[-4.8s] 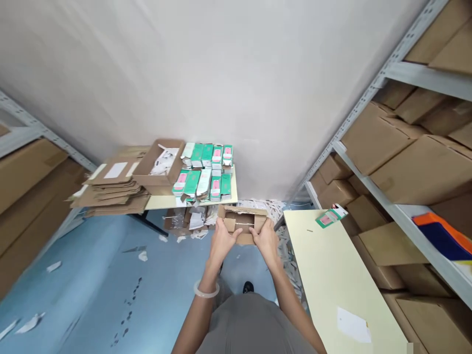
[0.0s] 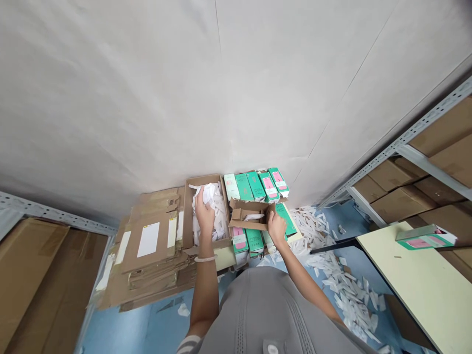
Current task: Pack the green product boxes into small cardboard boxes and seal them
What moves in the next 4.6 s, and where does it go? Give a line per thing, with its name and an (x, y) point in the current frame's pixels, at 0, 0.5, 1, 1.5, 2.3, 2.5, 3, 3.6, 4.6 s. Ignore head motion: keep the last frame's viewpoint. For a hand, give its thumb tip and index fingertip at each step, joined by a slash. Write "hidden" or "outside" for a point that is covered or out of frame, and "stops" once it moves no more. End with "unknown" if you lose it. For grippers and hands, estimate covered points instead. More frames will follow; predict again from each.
bunch of white paper scraps: (207, 197) (253, 206) (248, 212) stops
long white paper strip: hidden hidden hidden hidden (212, 202) (226, 199) (255, 213) (252, 217) (252, 217)
left hand: (208, 205)/(204, 187) (251, 210)/(251, 201) (234, 208)/(226, 193) (229, 222)/(231, 214) (212, 203)/(215, 200) (218, 195)/(221, 190) (255, 207)/(262, 202) (255, 224)/(258, 228) (236, 218)/(231, 205)

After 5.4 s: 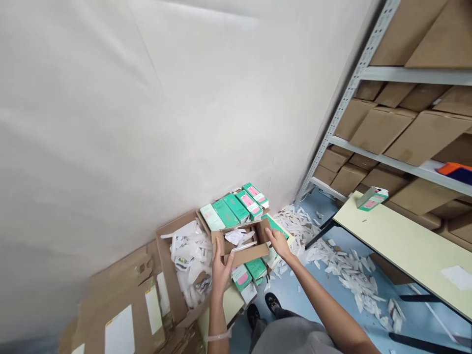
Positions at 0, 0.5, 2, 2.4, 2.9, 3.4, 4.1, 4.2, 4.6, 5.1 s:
small cardboard box: (240, 243) (285, 230) (459, 226) (438, 233) (445, 230) (454, 224) stops
green and pink product box: (372, 199) (372, 199) (372, 199) (372, 199) (372, 199) (372, 199) (373, 197) (373, 197) (372, 196) (407, 194)
bunch of white paper scraps: (236, 237) (236, 237) (236, 237) (236, 237) (236, 237) (236, 237) (437, 220) (438, 220) (438, 222) (444, 220)
left hand: (232, 250)/(217, 237) (269, 239)/(249, 219) (436, 224)/(431, 213) (422, 233)/(411, 218) (422, 226)/(414, 212) (397, 193)/(392, 180) (380, 196)/(383, 189) (380, 196)/(383, 189) (379, 195)/(377, 188) (418, 193)/(401, 182)
right hand: (266, 228)/(267, 241) (315, 220)/(309, 231) outside (459, 255)/(451, 252) (454, 250)/(451, 251) (461, 223)/(467, 218) (438, 229)/(441, 221) (439, 230)/(441, 222) (438, 233)/(438, 225) (460, 223)/(462, 217)

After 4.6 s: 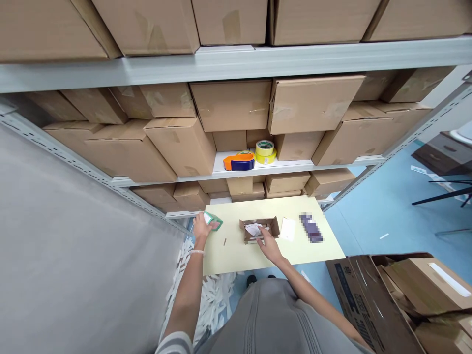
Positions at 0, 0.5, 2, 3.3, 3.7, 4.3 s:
green and pink product box: (212, 220) (221, 219) (261, 228) (255, 229) stops
right hand: (259, 239)/(256, 227) (261, 224)/(260, 212) (278, 223)/(275, 220) (272, 222)/(272, 215) (270, 222)/(267, 217) (269, 222)/(268, 219)

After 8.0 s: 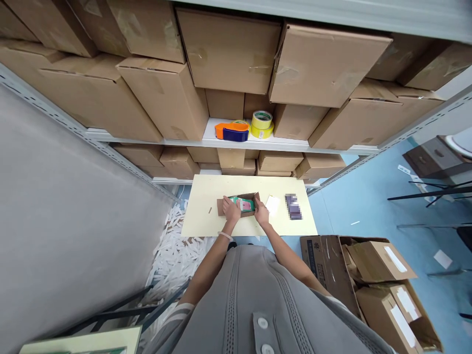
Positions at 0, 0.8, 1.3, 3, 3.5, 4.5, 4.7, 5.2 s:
small cardboard box: (240, 206) (241, 208) (242, 207) (242, 202) (243, 206) (224, 213) (219, 225) (218, 308)
green and pink product box: (243, 205) (242, 207) hidden (203, 196) stops
right hand: (258, 210)/(256, 198) (256, 211)/(256, 199) (257, 214)/(257, 200) (258, 212)/(256, 202) (257, 215)/(254, 204) (242, 208)/(236, 203) (237, 218)/(230, 214) (234, 284)/(226, 286)

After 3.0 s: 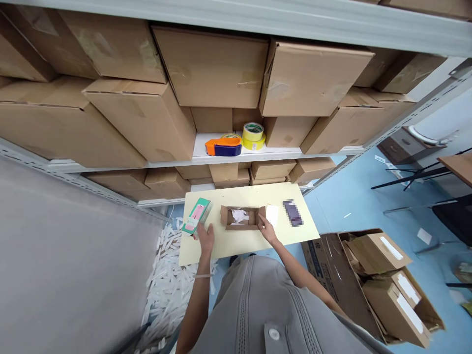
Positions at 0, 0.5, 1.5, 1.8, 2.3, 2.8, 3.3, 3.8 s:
small cardboard box: (243, 217) (244, 222) (226, 234) (222, 250) (235, 349) outside hidden hidden
right hand: (260, 226)/(257, 215) (260, 229)/(255, 218) (245, 227)/(237, 222) (241, 239)/(232, 236) (249, 316)/(240, 320) outside outside unknown

